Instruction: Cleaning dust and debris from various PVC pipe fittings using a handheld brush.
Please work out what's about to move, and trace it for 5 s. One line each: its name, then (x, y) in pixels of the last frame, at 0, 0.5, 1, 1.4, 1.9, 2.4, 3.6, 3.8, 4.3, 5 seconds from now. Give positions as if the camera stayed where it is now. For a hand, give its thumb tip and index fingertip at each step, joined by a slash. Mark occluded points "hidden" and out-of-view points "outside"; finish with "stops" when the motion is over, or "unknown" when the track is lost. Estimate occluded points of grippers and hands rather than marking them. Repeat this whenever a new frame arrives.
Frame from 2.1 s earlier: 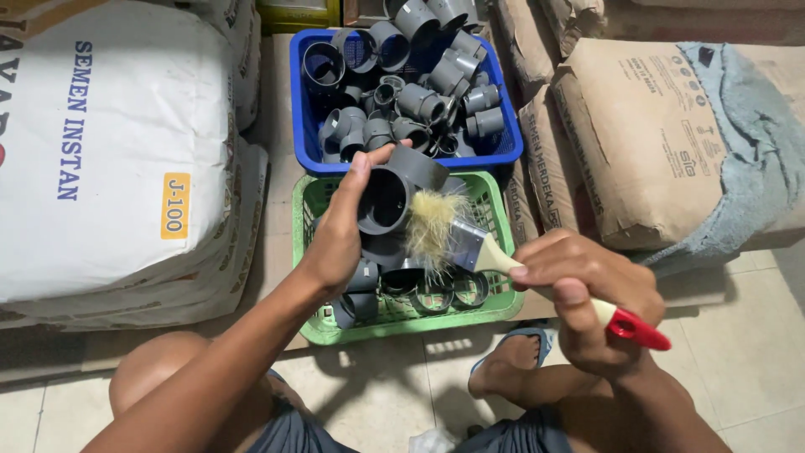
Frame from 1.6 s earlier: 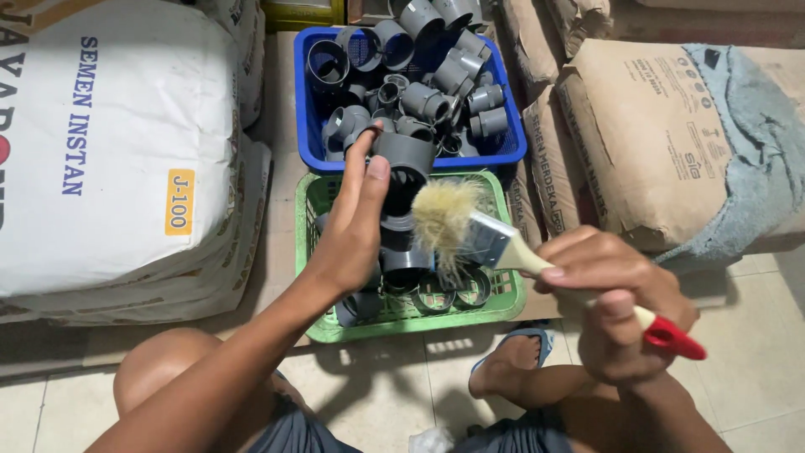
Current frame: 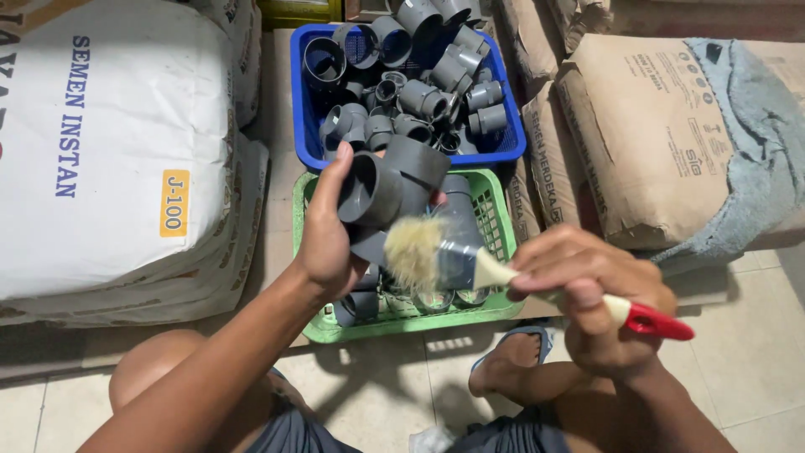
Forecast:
paintbrush with cream and red handle: (509, 276) (563, 231) (520, 264) (570, 237) (498, 267) (505, 249) (481, 277) (515, 244) (506, 273) (512, 266)
gray PVC tee fitting: (391, 195) (400, 215) (403, 207) (407, 214) (392, 196) (385, 199) (391, 197) (389, 202) (397, 203) (413, 195)
left hand: (345, 148)/(408, 149) (360, 156)/(429, 170) (361, 158)/(417, 164) (372, 156)/(443, 163) (351, 154)/(397, 156) (352, 155)/(395, 174) (349, 155)/(400, 155) (357, 154)/(412, 154) (360, 155)/(414, 157) (406, 181)/(392, 135)
right hand: (570, 285)/(530, 290) (638, 229)/(598, 238) (568, 272)/(549, 280) (636, 258)/(606, 247) (525, 292)/(512, 286) (512, 286)/(508, 275) (466, 351)/(473, 304) (539, 269)/(512, 272) (542, 300)/(502, 294) (550, 287)/(509, 289)

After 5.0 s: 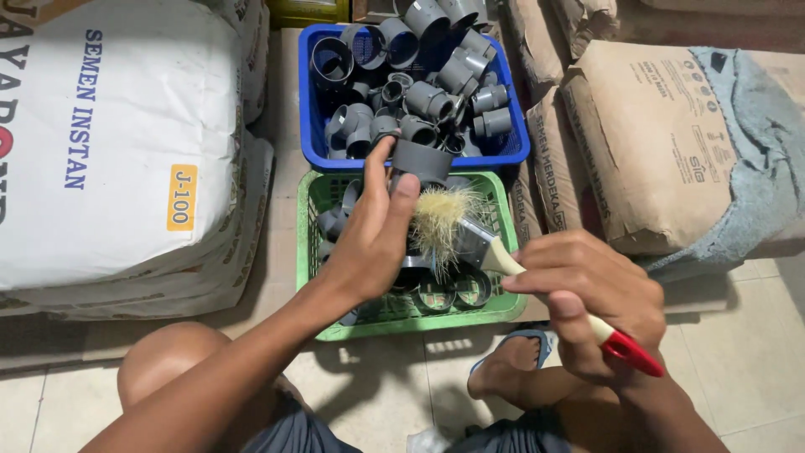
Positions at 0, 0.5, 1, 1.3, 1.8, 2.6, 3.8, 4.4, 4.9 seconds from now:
paintbrush with cream and red handle: (513, 267) (459, 255) (603, 263) (487, 298) (512, 245) (467, 278) (528, 253) (497, 276) (453, 262)
gray PVC tee fitting: (414, 195) (432, 213) (417, 207) (389, 190) (386, 198) (387, 189) (394, 202) (404, 190) (411, 201)
left hand: (407, 181)/(393, 134) (444, 229)/(418, 154) (392, 173)/(418, 155) (336, 143)/(406, 153) (333, 146)/(398, 153) (334, 147)/(389, 152) (379, 174)/(416, 149) (384, 173)/(385, 138) (427, 217)/(384, 135)
right hand: (552, 288)/(510, 289) (471, 293)/(455, 273) (709, 328)/(629, 293) (484, 332)/(482, 318) (535, 284)/(502, 265) (481, 334)/(455, 304) (557, 278)/(530, 281) (521, 313)/(492, 295) (457, 294)/(444, 275)

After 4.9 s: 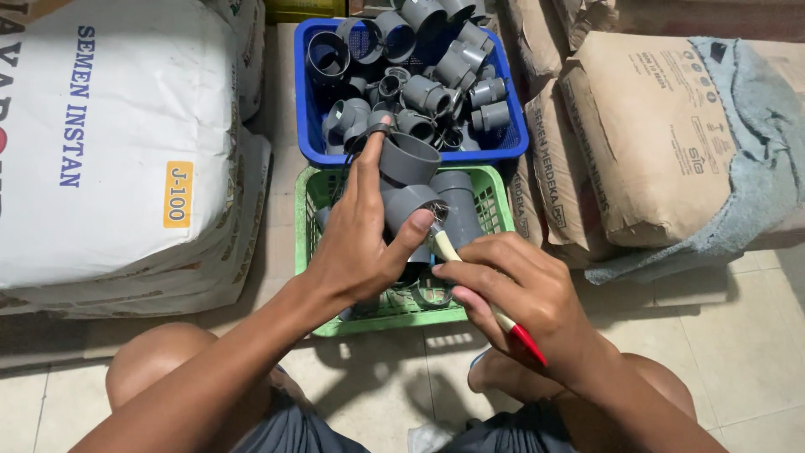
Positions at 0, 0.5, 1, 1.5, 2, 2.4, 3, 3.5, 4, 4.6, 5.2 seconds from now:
paintbrush with cream and red handle: (452, 258) (491, 273) (478, 258) (474, 269) (497, 283) (527, 267) (544, 259) (524, 277) (553, 275) (529, 260) (470, 266)
gray PVC tee fitting: (409, 196) (429, 207) (385, 186) (386, 186) (397, 207) (370, 240) (409, 209) (407, 208) (420, 214) (414, 216) (447, 211)
left hand: (425, 212)/(381, 129) (438, 212)/(422, 136) (344, 142)/(393, 146) (343, 138)/(394, 138) (362, 156)/(409, 166) (329, 176)/(416, 203) (371, 156)/(421, 177) (367, 155)/(413, 172) (388, 165)/(457, 158) (386, 167)/(440, 164) (456, 229)/(423, 143)
right hand: (456, 291)/(442, 271) (462, 348)/(481, 285) (489, 313)/(468, 272) (480, 329)/(461, 280) (523, 321)/(490, 301) (561, 308)/(512, 284) (579, 289)/(537, 284) (560, 306)/(513, 294) (606, 284)/(557, 291) (558, 287)/(524, 278) (471, 300)/(461, 284)

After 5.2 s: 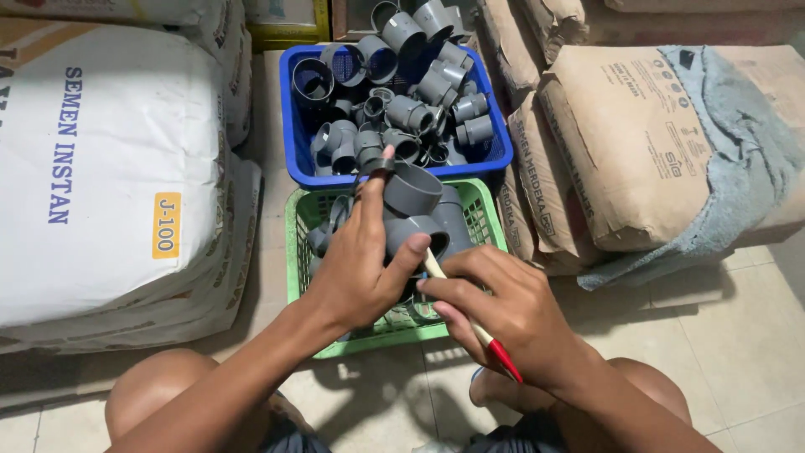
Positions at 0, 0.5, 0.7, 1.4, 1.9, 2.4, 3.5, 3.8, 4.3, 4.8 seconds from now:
paintbrush with cream and red handle: (436, 271) (559, 224) (480, 267) (480, 267) (507, 237) (501, 254) (539, 228) (512, 281) (469, 260) (473, 261)
gray PVC tee fitting: (411, 219) (398, 214) (375, 209) (369, 206) (383, 208) (375, 223) (393, 205) (381, 196) (394, 214) (394, 215)
left hand: (419, 235)/(386, 155) (365, 181)/(389, 162) (331, 161)/(382, 174) (309, 149)/(410, 174) (356, 166)/(391, 199) (358, 170)/(399, 223) (389, 199)/(400, 169) (362, 180)/(388, 164) (385, 205)/(403, 181) (385, 205)/(401, 181)
right hand: (439, 304)/(428, 288) (602, 268)/(568, 245) (517, 287)/(475, 288) (510, 299)/(476, 290) (538, 268)/(505, 257) (533, 280)/(500, 272) (583, 248)/(541, 241) (572, 283)/(520, 295) (494, 286)/(469, 277) (498, 284)/(469, 285)

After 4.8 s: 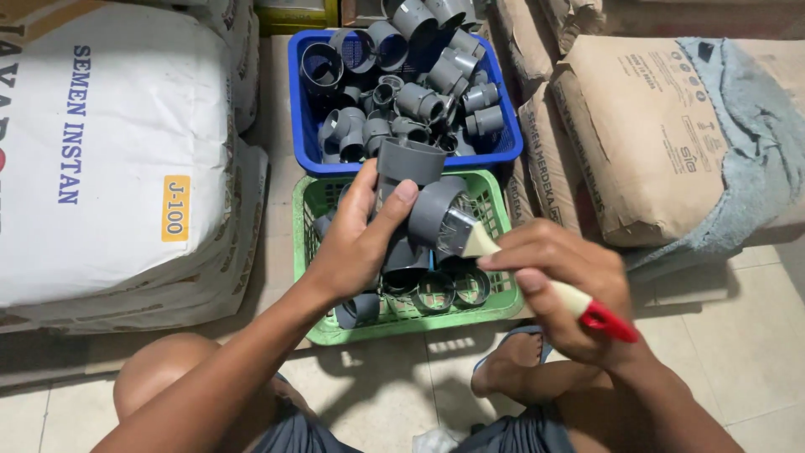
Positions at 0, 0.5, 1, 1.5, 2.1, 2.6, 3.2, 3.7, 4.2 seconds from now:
paintbrush with cream and red handle: (493, 250) (552, 226) (570, 248) (553, 238) (566, 224) (566, 235) (564, 244) (490, 254) (467, 252)
gray PVC tee fitting: (414, 201) (416, 194) (419, 203) (413, 205) (419, 204) (403, 208) (400, 213) (411, 196) (406, 197)
left hand: (406, 191)/(421, 168) (429, 208)/(411, 154) (429, 237)/(417, 170) (436, 236)/(437, 171) (409, 191)/(421, 156) (370, 162)/(421, 195) (369, 159)/(422, 201) (409, 193)/(399, 130) (405, 193)/(397, 135)
right hand: (519, 274)/(488, 275) (609, 246)/(554, 241) (634, 264)/(581, 257) (608, 253)/(554, 253) (628, 244)/(577, 238) (622, 248)/(573, 250) (619, 260)/(570, 255) (514, 275)/(483, 270) (474, 293)/(454, 267)

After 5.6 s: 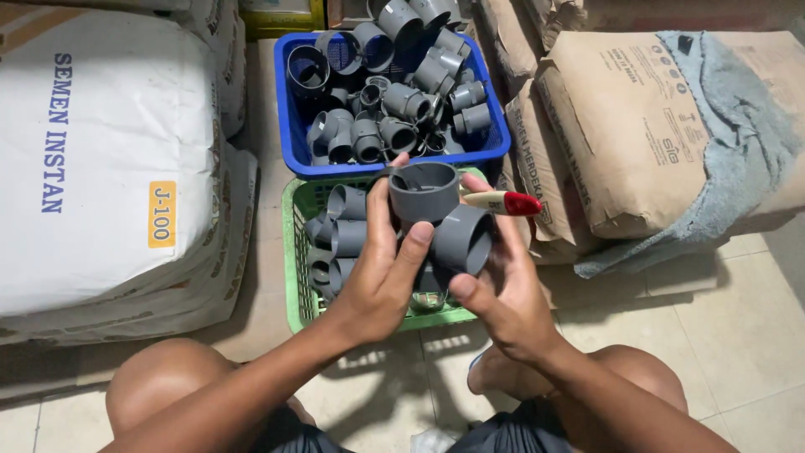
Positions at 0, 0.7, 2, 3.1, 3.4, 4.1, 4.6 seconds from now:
paintbrush with cream and red handle: (470, 199) (470, 199) (373, 205) (335, 186) (331, 186) (355, 198) (387, 221)
gray PVC tee fitting: (438, 223) (486, 244) (460, 241) (464, 219) (466, 217) (457, 223) (464, 219)
left hand: (425, 225)/(406, 155) (407, 207)/(434, 163) (380, 204)/(383, 189) (346, 185)/(346, 176) (346, 184)/(346, 176) (376, 199)/(379, 193) (408, 233)/(409, 221)
right hand: (454, 285)/(471, 181) (525, 241)/(466, 205) (475, 232)/(482, 210) (493, 220)/(480, 208) (498, 222)/(474, 210) (483, 228)/(467, 222) (488, 223)/(488, 204)

